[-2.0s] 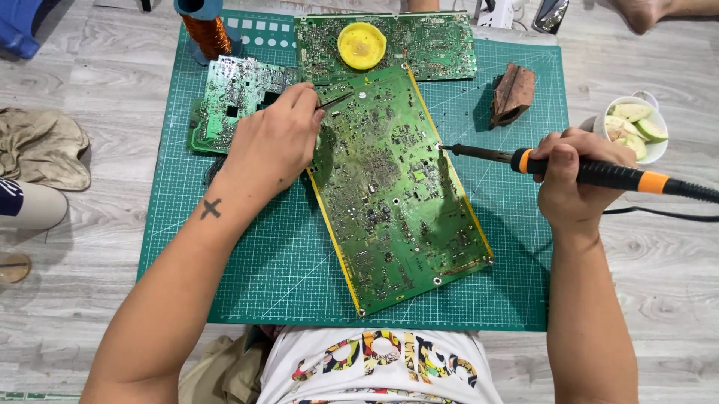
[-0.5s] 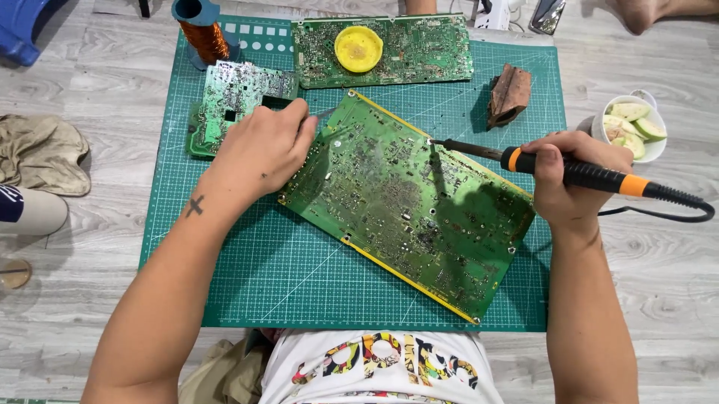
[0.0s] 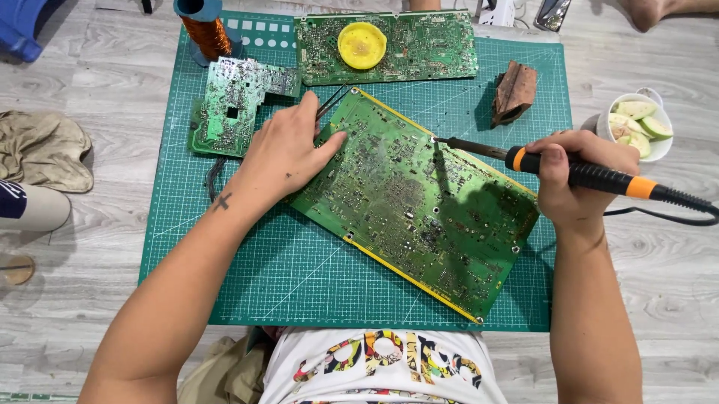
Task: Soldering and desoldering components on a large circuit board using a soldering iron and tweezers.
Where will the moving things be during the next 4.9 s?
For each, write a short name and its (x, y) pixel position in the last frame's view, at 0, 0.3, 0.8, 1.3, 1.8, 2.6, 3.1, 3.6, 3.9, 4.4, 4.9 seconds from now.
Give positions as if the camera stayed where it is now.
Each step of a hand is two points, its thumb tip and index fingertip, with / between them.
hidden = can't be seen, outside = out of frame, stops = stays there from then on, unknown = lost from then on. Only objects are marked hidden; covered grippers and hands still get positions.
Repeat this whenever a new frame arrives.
large green circuit board with yellow edges: (413, 200) (413, 200) (413, 200) (412, 199) (419, 208) (457, 217) (462, 213) (461, 213) (454, 215) (424, 208) (423, 206)
black and orange soldering iron: (545, 164) (544, 164) (543, 164) (544, 163) (552, 157) (572, 148) (546, 162) (540, 159) (550, 141) (578, 83) (538, 108)
metal tweezers: (324, 108) (323, 109) (324, 107) (323, 108) (329, 116) (360, 140) (354, 151) (354, 154) (358, 146) (327, 118) (322, 115)
left hand: (339, 135)/(310, 126) (335, 137)/(310, 130) (336, 136)/(313, 132) (326, 137)/(311, 133) (331, 137)/(314, 142) (369, 163)/(358, 158) (377, 166)/(356, 163) (376, 166)/(359, 165) (367, 164)/(353, 161) (325, 150)/(317, 149) (324, 144)/(315, 141)
right hand: (546, 150)/(532, 149) (545, 146)/(533, 149) (545, 150)/(532, 148) (543, 148)/(531, 149) (563, 136)/(543, 142) (604, 133)/(584, 130) (569, 156)/(551, 146) (561, 163)/(546, 142) (580, 138)/(561, 126) (682, 92)/(597, 52) (517, 124)/(532, 94)

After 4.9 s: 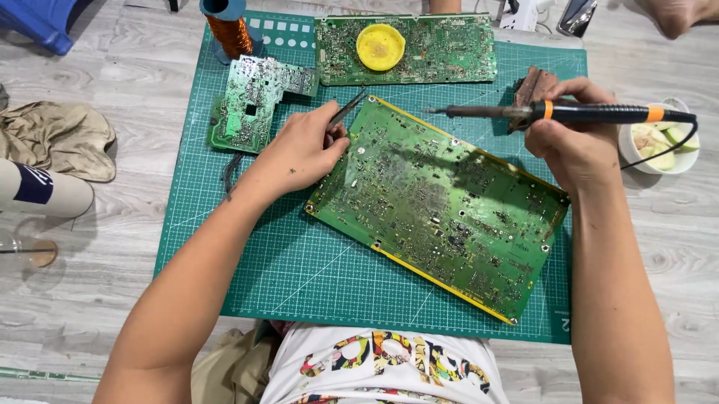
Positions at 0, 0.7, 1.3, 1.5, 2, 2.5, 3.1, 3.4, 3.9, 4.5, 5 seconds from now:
black and orange soldering iron: (558, 111) (542, 144) (546, 146) (535, 146) (528, 148) (526, 147) (527, 145) (527, 144) (522, 153) (519, 156) (524, 150)
metal tweezers: (342, 113) (372, 142) (372, 169) (372, 169) (372, 170) (370, 169) (373, 168) (371, 170) (367, 166) (361, 156) (351, 173)
left hand: (342, 141)/(333, 138) (367, 147)/(359, 143) (374, 171)/(366, 166) (369, 167)/(360, 164) (369, 165)/(361, 161) (368, 166)/(362, 161) (371, 170)/(364, 163) (366, 167)/(358, 165) (366, 167)/(361, 164) (361, 157)/(352, 154) (366, 193)/(336, 187)
right hand: (536, 127)/(552, 97) (530, 130)/(521, 132) (536, 133)/(525, 134) (523, 140)/(511, 137) (514, 141)/(505, 139) (512, 144)/(502, 136) (513, 138)/(503, 133) (513, 137)/(503, 133) (511, 143)/(498, 139) (509, 142)/(498, 142) (513, 135)/(499, 136)

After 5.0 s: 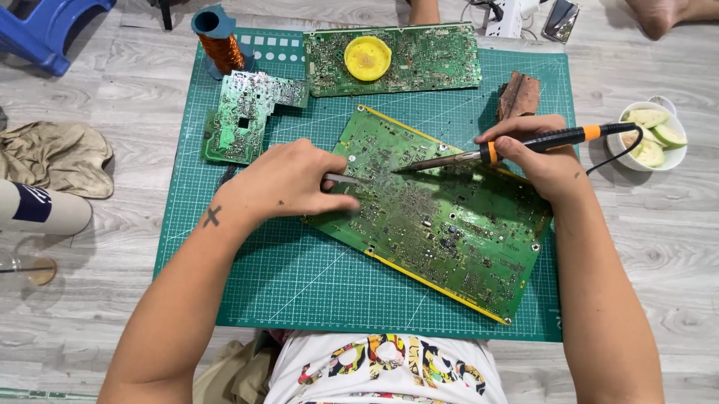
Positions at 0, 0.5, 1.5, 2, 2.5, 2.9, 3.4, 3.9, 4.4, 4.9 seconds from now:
large green circuit board with yellow edges: (428, 209) (432, 207) (419, 198) (416, 204) (410, 206) (408, 207) (408, 209) (408, 205) (405, 204) (392, 200)
black and orange soldering iron: (507, 149) (524, 145) (526, 147) (524, 148) (519, 147) (518, 145) (516, 147) (518, 145) (521, 148) (563, 140)
metal tweezers: (339, 178) (331, 182) (313, 126) (307, 117) (303, 108) (305, 122) (334, 147) (335, 127) (337, 125) (332, 123)
left hand: (355, 198)/(326, 193) (321, 239)/(309, 200) (320, 165)/(289, 144) (322, 157)/(287, 138) (320, 148)/(289, 127) (316, 149)/(289, 153) (340, 190)/(317, 182) (346, 180)/(325, 165) (339, 188)/(331, 162) (324, 178)/(324, 158)
right hand: (495, 135)/(483, 136) (519, 143)/(503, 135) (516, 133)/(501, 140) (509, 136)/(499, 145) (506, 131)/(493, 144) (501, 130)/(493, 146) (499, 130)/(492, 147) (502, 129)/(496, 146) (502, 139)/(496, 145) (549, 125)/(535, 131)

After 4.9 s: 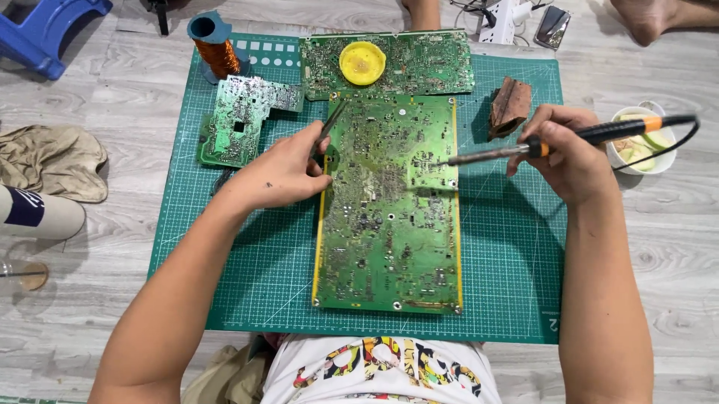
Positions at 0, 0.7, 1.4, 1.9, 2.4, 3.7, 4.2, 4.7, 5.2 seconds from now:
large green circuit board with yellow edges: (389, 202) (386, 202) (383, 201) (383, 201) (382, 201) (372, 227) (383, 220) stops
black and orange soldering iron: (556, 144) (575, 141) (567, 145) (573, 144) (567, 141) (490, 184) (470, 195) stops
metal tweezers: (329, 125) (318, 113) (309, 112) (323, 126) (331, 129) (332, 140) (359, 149) (328, 124) (317, 124)
left hand: (321, 180)/(321, 159) (297, 150)/(304, 140) (307, 143)/(297, 133) (314, 152)/(303, 144) (318, 156)/(311, 152) (331, 156)/(313, 160) (352, 168)/(341, 167) (329, 139)/(311, 143) (315, 142)/(300, 146)
right hand: (543, 129)/(529, 134) (565, 116)/(545, 138) (558, 124)/(539, 143) (569, 123)/(547, 144) (577, 143)/(539, 142) (470, 194)/(456, 196) (449, 205)/(441, 205) stops

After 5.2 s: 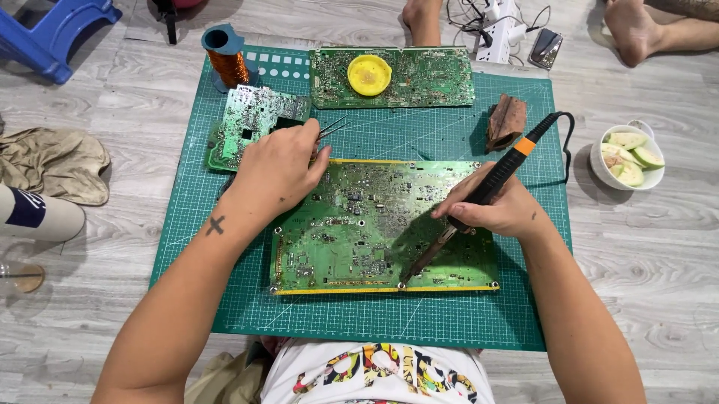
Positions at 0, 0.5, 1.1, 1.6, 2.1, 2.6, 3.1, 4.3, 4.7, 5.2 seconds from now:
black and orange soldering iron: (474, 202) (477, 203) (485, 197) (503, 178) (493, 178) (496, 177) (470, 163) (457, 178) stops
metal tweezers: (324, 131) (324, 126) (324, 113) (341, 155) (349, 207) (353, 205) (363, 200) (339, 187) stops
left hand: (321, 149)/(307, 153) (326, 145)/(311, 148) (341, 146)/(329, 133) (346, 169)/(337, 160) (361, 199)/(340, 190) (360, 201)/(344, 192) (368, 182)/(345, 185) (455, 296)/(461, 296) (458, 298)/(462, 297) (461, 278)/(463, 278)
right hand: (452, 209)/(440, 213) (454, 211)/(439, 208) (462, 203)/(448, 202) (470, 187)/(456, 189) (476, 175)/(461, 178) (477, 170)/(465, 173) (469, 157)/(479, 149) (235, 337)/(278, 337) (247, 331)/(283, 334) (257, 377)/(287, 348)

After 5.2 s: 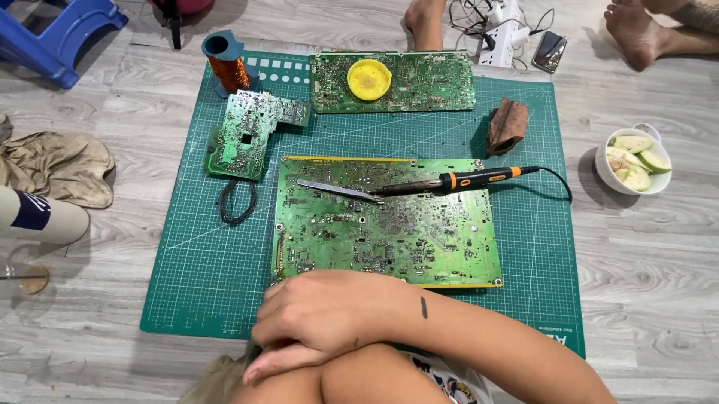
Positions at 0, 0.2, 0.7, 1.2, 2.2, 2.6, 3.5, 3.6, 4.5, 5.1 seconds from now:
black and orange soldering iron: (455, 181) (455, 181) (455, 181) (462, 181) (508, 162) (476, 190) (460, 183) (462, 183) (498, 162) (467, 182)
metal tweezers: (338, 190) (338, 190) (338, 190) (354, 196) (360, 176) (337, 132) (349, 130) (348, 129) (349, 134) (337, 141)
right hand: (257, 376)/(287, 348) (260, 377)/(286, 341) (396, 255)/(400, 251) (500, 193)/(492, 169) (562, 141)/(578, 138) (506, 166)/(484, 174) (473, 181)/(453, 172) (472, 179)/(451, 171) (517, 160)/(498, 149) (475, 181)/(464, 172)

